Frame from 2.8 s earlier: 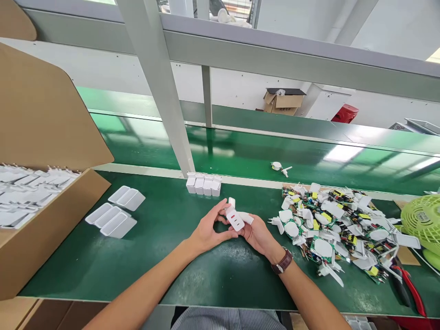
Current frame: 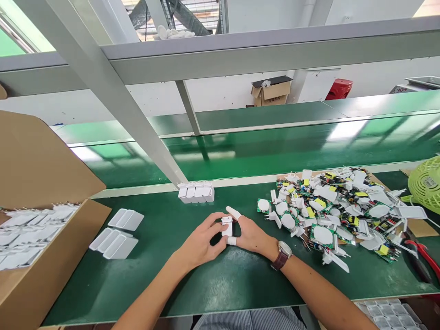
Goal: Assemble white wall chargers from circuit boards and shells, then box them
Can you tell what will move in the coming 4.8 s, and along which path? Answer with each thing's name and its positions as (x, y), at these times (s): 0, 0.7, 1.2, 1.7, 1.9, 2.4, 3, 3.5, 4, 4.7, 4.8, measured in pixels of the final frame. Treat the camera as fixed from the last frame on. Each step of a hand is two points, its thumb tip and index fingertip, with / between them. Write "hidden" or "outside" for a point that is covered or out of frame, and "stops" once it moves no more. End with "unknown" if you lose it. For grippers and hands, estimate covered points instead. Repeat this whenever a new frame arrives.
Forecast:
white wall charger: (227, 226) (212, 195) stops
white charger shell: (133, 220) (133, 220) (130, 223) (210, 222) (219, 218) (222, 225) (222, 221) stops
circuit board with plug: (264, 206) (264, 206) (263, 208) (246, 222) (239, 228) (240, 220) (228, 216) stops
left hand: (225, 235)/(230, 231) (184, 207)/(173, 193) (125, 219)/(120, 223) (206, 226)/(205, 232) (221, 225)/(219, 227) (223, 236)/(222, 219) (222, 232)/(214, 204) (220, 227)/(214, 204) stops
right hand: (226, 239)/(226, 209) (211, 201)/(215, 178) (268, 206)/(262, 201) unknown

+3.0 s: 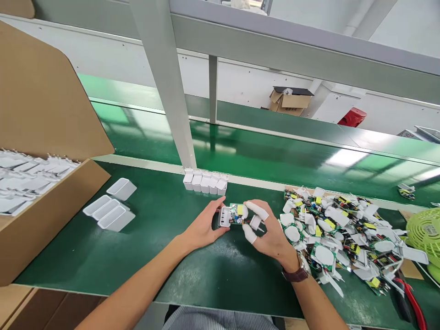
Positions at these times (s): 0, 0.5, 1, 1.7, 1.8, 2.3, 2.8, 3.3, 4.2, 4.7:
circuit board with plug: (239, 214) (235, 216) (235, 214) (235, 213) (235, 214) (235, 214) (229, 224) (225, 218) (227, 214) hidden
left hand: (226, 227)/(225, 198) (226, 222)/(227, 198) (227, 221)/(228, 198) (227, 222)/(228, 199) (227, 222)/(228, 199) (228, 222)/(229, 199) (227, 229)/(232, 203) (224, 223)/(220, 193) (224, 216)/(230, 206) (233, 234)/(225, 196)
right hand: (250, 224)/(247, 204) (246, 226)/(243, 206) (245, 224)/(241, 205) (245, 223)/(242, 204) (245, 223)/(242, 204) (244, 224)/(242, 205) (242, 229)/(238, 215) (236, 225)/(227, 216) (239, 226)/(234, 215) (238, 218)/(231, 211)

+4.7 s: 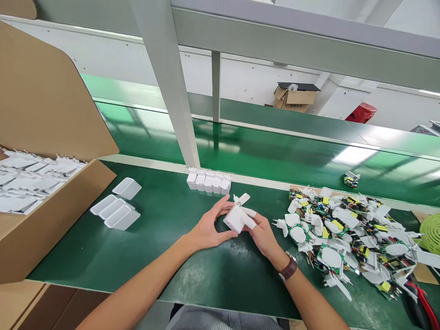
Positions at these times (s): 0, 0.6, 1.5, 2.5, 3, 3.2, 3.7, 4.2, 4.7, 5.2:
white charger shell: (235, 219) (239, 217) (237, 215) (242, 213) (236, 190) (232, 187) stops
white charger shell: (127, 188) (127, 188) (127, 188) (127, 188) (127, 188) (127, 188) (127, 192) (141, 186) (211, 211) (210, 216)
circuit board with plug: (351, 180) (351, 180) (351, 180) (351, 180) (351, 180) (351, 180) (351, 180) (351, 180) (274, 164) (239, 222)
left hand: (236, 234)/(228, 195) (239, 235)/(233, 200) (240, 227)/(246, 218) (243, 230)/(235, 211) (235, 236)/(240, 231) (232, 238)/(239, 236) (128, 196)/(121, 187) (148, 184)/(140, 189) (202, 218)/(208, 211) (209, 224)/(210, 204)
right hand: (242, 217)/(235, 210) (245, 217)/(242, 212) (239, 230)/(243, 203) (251, 213)/(243, 212) (234, 197)/(235, 194) (232, 196)/(232, 188) (258, 228)/(256, 214) (291, 191)/(283, 181) (267, 174)/(268, 168) (246, 228)/(245, 215)

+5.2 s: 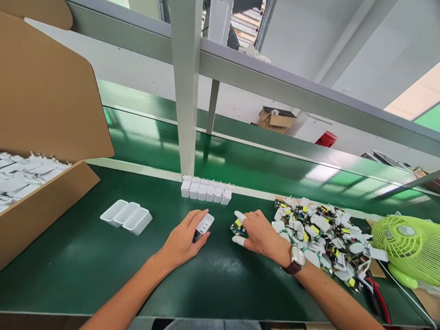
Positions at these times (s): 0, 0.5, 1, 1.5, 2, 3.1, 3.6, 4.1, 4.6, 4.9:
white charger shell: (204, 225) (218, 224) (219, 223) (220, 223) (221, 224) (227, 227) (226, 222) (228, 224) stops
circuit board with plug: (239, 226) (248, 233) (249, 219) (246, 216) (247, 215) (238, 224) (235, 214) (235, 215) (237, 217) (237, 221)
left hand: (206, 231)/(208, 212) (222, 238)/(222, 213) (222, 231)/(224, 206) (223, 230)/(226, 205) (223, 230)/(227, 207) (227, 238)/(231, 211) (224, 228)/(220, 200) (222, 224)/(226, 211) (221, 224)/(223, 220) (222, 224)/(223, 221)
right hand: (241, 235)/(239, 223) (251, 240)/(244, 224) (244, 234)/(244, 218) (241, 236)/(240, 218) (242, 236)/(241, 217) (243, 233)/(240, 220) (234, 235)/(227, 222) (234, 234)/(229, 222) (234, 235)/(234, 218) (233, 236)/(226, 223)

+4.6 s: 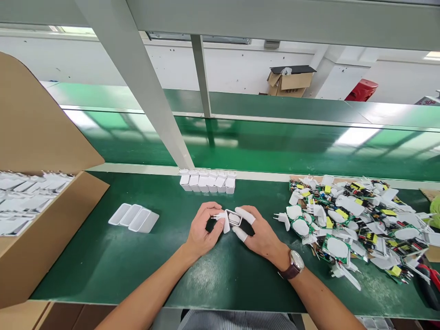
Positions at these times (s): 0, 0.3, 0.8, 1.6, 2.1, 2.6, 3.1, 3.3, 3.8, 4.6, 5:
white charger shell: (233, 218) (233, 220) (233, 225) (238, 223) (239, 225) (237, 222) (239, 185) stops
white charger shell: (146, 221) (146, 221) (146, 221) (146, 221) (146, 221) (146, 221) (146, 221) (146, 221) (155, 217) (228, 216) (227, 216)
circuit board with plug: (294, 213) (294, 213) (294, 213) (294, 213) (294, 213) (294, 213) (294, 213) (292, 213) (286, 214) (302, 209) (295, 194)
left hand: (220, 219)/(223, 215) (221, 219)/(222, 215) (237, 244)/(225, 208) (232, 231)/(235, 220) (240, 236)/(241, 229) (236, 237)/(246, 225) (224, 237)/(233, 227) (201, 237)/(208, 229) (153, 228)/(146, 234) (232, 226)/(226, 228) (229, 226)/(223, 229)
right hand: (238, 228)/(235, 211) (237, 229)/(227, 217) (240, 225)/(232, 220) (237, 231)/(245, 207) (235, 234)/(241, 200) (234, 234)/(240, 202) (235, 191)/(239, 177) (245, 191)/(250, 174) (294, 221)/(284, 218) (303, 206)/(296, 193) (302, 199)/(295, 187)

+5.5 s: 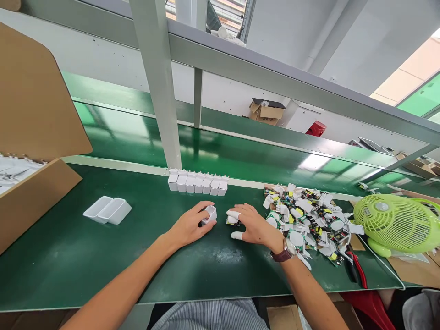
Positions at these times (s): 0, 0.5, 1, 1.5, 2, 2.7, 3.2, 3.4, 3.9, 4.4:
circuit board with plug: (233, 220) (228, 219) (223, 207) (222, 209) (222, 209) (222, 210) (223, 212) (214, 220) (213, 217) (215, 214)
left hand: (213, 221)/(207, 224) (214, 226)/(211, 221) (211, 224)/(212, 199) (212, 218)/(214, 197) (213, 218)/(216, 197) (214, 219)/(217, 198) (217, 223)/(220, 200) (217, 225)/(218, 198) (216, 222)/(210, 193) (211, 214)/(212, 212)
right hand: (234, 231)/(226, 214) (235, 231)/(231, 210) (232, 216)/(230, 197) (230, 221)/(229, 201) (231, 220)/(228, 200) (231, 220)/(229, 199) (227, 223)/(225, 203) (234, 216)/(226, 207) (226, 220)/(218, 210) (224, 222)/(218, 212)

